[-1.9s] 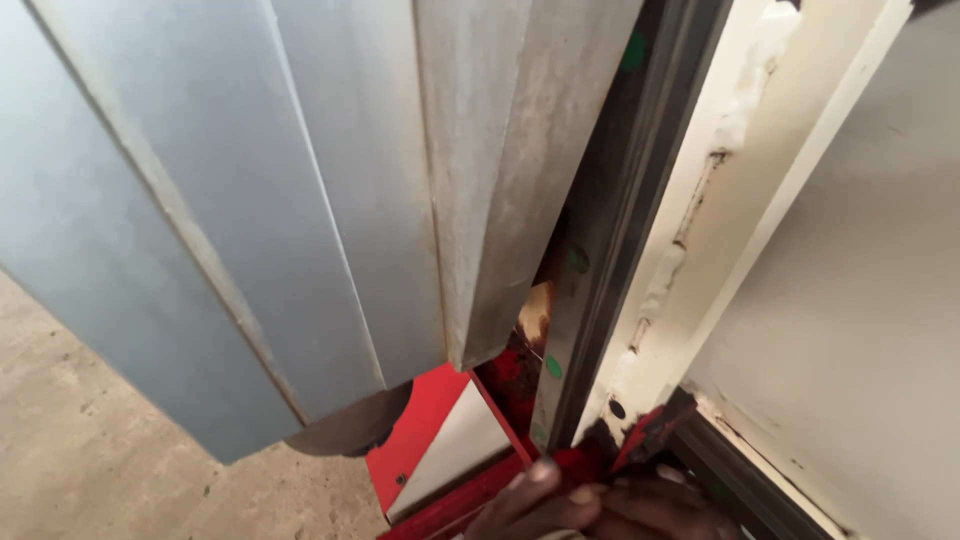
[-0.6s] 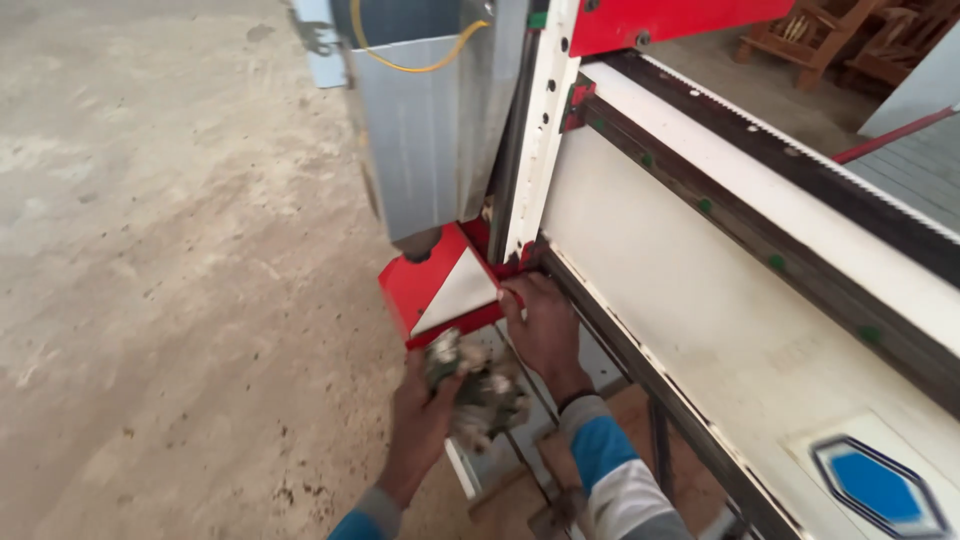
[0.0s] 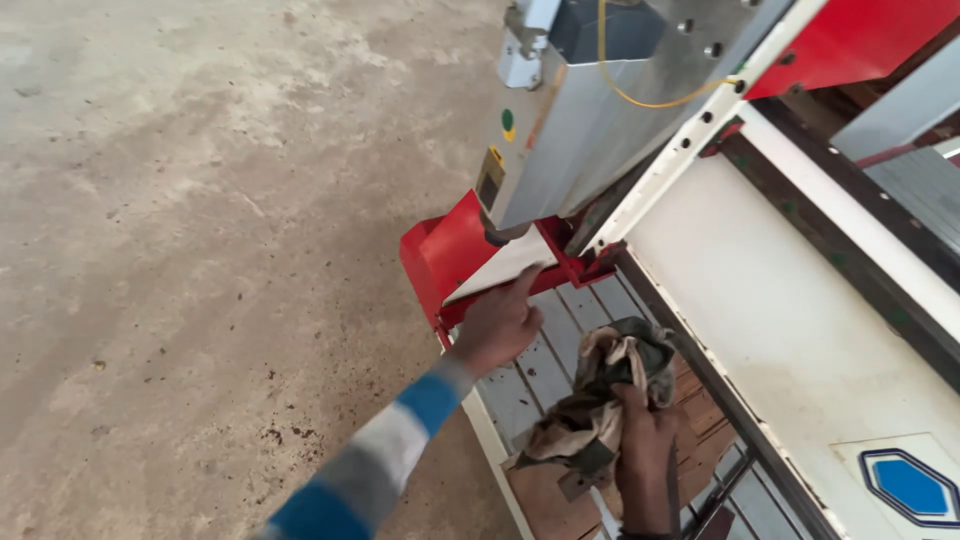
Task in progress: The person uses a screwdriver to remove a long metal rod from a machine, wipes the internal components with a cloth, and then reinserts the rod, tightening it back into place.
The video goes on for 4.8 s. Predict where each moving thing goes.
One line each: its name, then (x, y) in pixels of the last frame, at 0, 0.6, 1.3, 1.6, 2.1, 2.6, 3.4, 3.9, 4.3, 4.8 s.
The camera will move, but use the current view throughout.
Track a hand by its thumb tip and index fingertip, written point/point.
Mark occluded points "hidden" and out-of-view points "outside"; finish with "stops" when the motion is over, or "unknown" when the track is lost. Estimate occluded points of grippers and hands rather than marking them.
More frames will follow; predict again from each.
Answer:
camouflage cloth rag: (600, 397) (574, 438) (588, 367) (565, 310) (588, 356) (566, 371) (598, 383) (588, 399) (595, 414) (610, 407)
left hand: (537, 312)/(535, 265) (561, 272)/(561, 249) (536, 273)/(547, 236) (549, 240)/(546, 228) (537, 256)/(543, 219) (541, 255)/(551, 243) (533, 211)/(533, 217) (516, 216)/(515, 197) (502, 209)/(492, 187) (503, 204)/(507, 186)
right hand: (615, 390)/(623, 401) (593, 426)/(600, 425) (606, 356)/(610, 345) (576, 302)/(577, 288) (607, 333)/(608, 321) (586, 350)/(586, 344) (622, 356)/(617, 346) (618, 371)/(613, 356) (622, 385)/(621, 367) (632, 382)/(624, 363)

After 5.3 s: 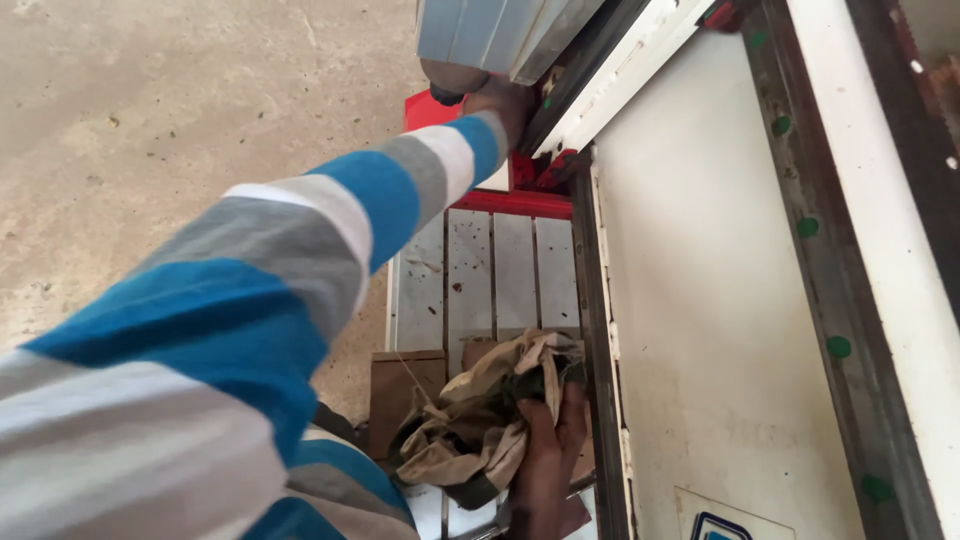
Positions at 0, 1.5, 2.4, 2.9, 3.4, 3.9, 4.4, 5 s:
camouflage cloth rag: (483, 415) (470, 429) (443, 448) (445, 459) (443, 461) (424, 441) (431, 427) (425, 421)
left hand: (513, 109)/(520, 94) (481, 93)/(484, 83) (498, 97)/(514, 75) (486, 124)/(497, 100) (487, 170)/(519, 96) (477, 190)/(511, 129) (490, 174)/(499, 131) (489, 161)/(501, 138)
right hand: (529, 394)/(570, 383) (505, 404)/(537, 401) (474, 457)/(483, 440) (476, 466)/(484, 446) (485, 440)/(500, 423) (460, 430)/(463, 400) (472, 428)/(474, 398) (462, 411)/(470, 386)

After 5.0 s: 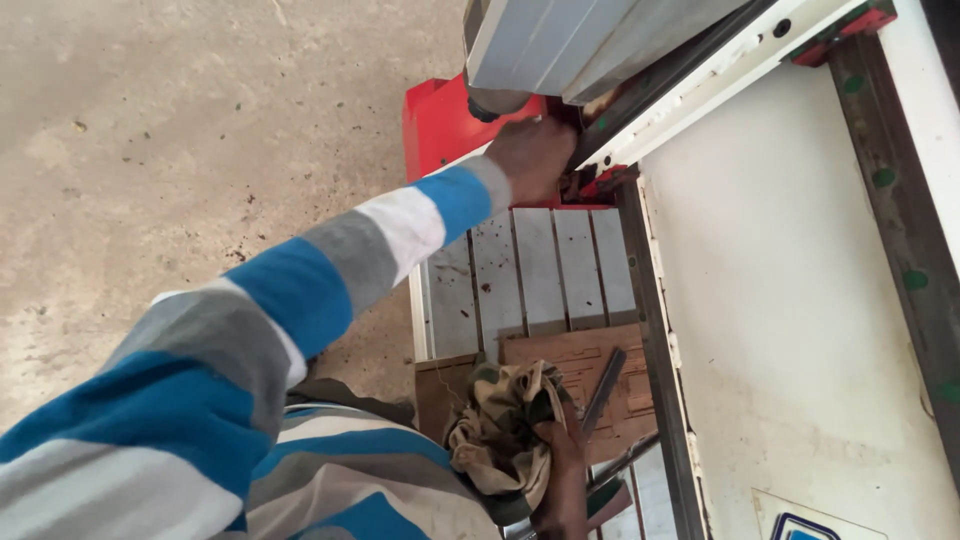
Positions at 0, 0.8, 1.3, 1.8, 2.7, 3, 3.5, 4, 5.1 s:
camouflage cloth rag: (504, 430) (502, 431) (507, 430) (510, 432) (502, 436) (501, 442) (512, 447) (516, 456) (504, 455)
left hand: (546, 173)/(557, 149) (548, 151)/(553, 118) (546, 203)/(565, 158) (520, 180)/(558, 130) (545, 203)/(570, 151) (536, 199)/(568, 158) (567, 204)/(560, 192) (562, 204)/(589, 174) (560, 194)/(562, 194)
right hand: (544, 421)/(539, 393) (539, 423)/(535, 394) (548, 433)/(539, 407) (548, 431)/(531, 406) (546, 435)/(534, 403) (542, 444)/(522, 403) (549, 451)/(520, 399) (557, 450)/(529, 404) (549, 453)/(520, 422)

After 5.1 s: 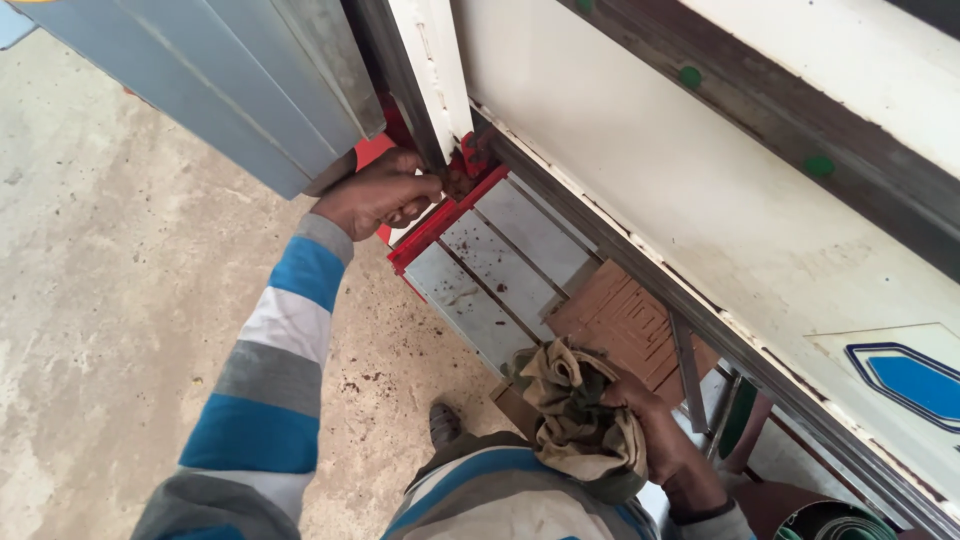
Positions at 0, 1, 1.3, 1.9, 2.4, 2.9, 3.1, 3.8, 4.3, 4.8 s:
left hand: (438, 190)/(443, 187) (428, 173)/(405, 174) (426, 183)/(440, 160) (438, 181)/(436, 155) (433, 192)/(435, 149) (443, 228)/(441, 155) (442, 218)/(449, 152) (444, 207)/(444, 208) (455, 215)/(447, 184) (458, 197)/(460, 169)
right hand: (610, 392)/(582, 377) (606, 397)/(580, 385) (607, 395)/(572, 383) (608, 392)/(581, 382) (600, 390)/(568, 379) (595, 414)/(583, 398) (612, 438)/(596, 405) (602, 426)/(597, 412) (603, 396)/(576, 394) (638, 481)/(604, 413)

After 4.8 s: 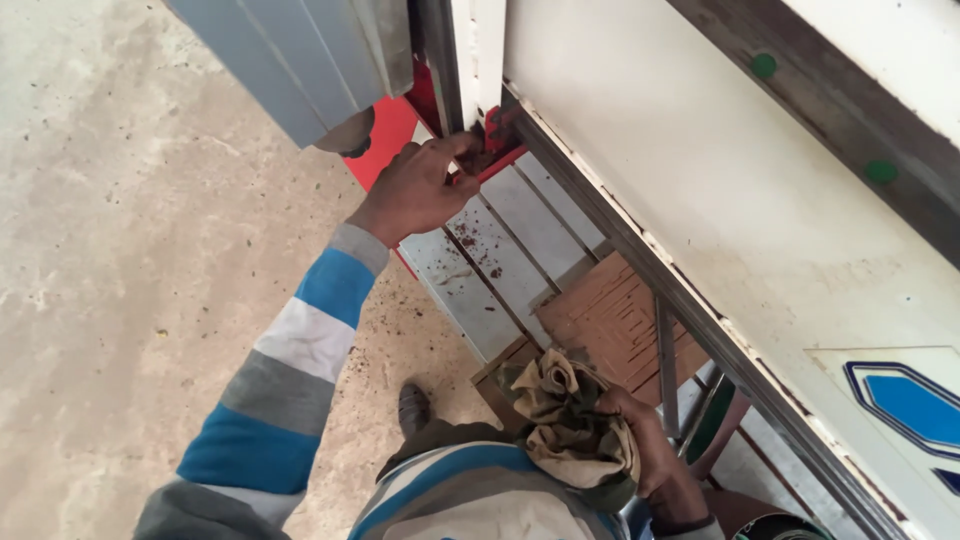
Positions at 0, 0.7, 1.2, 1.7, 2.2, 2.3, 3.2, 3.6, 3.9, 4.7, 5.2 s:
left hand: (470, 184)/(474, 153) (497, 210)/(507, 144) (545, 213)/(497, 135) (540, 187)/(517, 142) (518, 192)/(512, 140) (514, 192)/(510, 139) (446, 187)/(456, 164) (461, 199)/(472, 155) (463, 190)/(463, 182) (458, 192)/(433, 182) (460, 203)/(452, 166)
right hand: (627, 491)/(596, 416) (616, 396)/(589, 394) (628, 492)/(613, 404) (633, 481)/(618, 420) (621, 467)/(613, 402) (624, 448)/(618, 412) (622, 450)/(620, 406) (613, 462)/(618, 405) (623, 414)/(618, 419) (633, 486)/(621, 407) (615, 461)/(609, 409)

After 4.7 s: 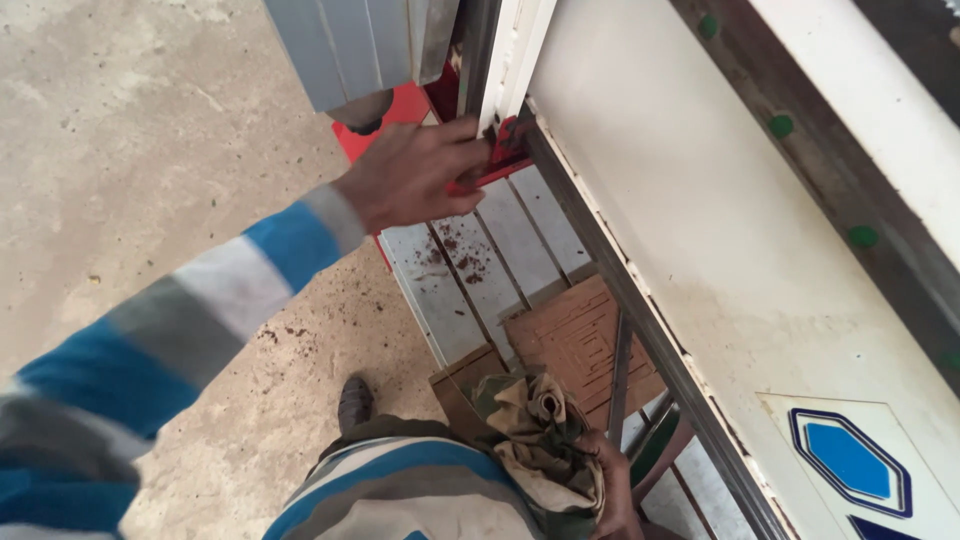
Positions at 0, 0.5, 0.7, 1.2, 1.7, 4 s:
left hand: (468, 201)/(446, 187) (467, 212)/(466, 175) (459, 206)/(473, 156) (475, 206)/(476, 193) (491, 200)/(494, 198) (454, 228)/(483, 181)
right hand: (585, 514)/(583, 435) (571, 487)/(572, 435) (579, 462)/(563, 432) (566, 489)/(567, 461) (571, 459)/(570, 443) (584, 491)/(580, 487)

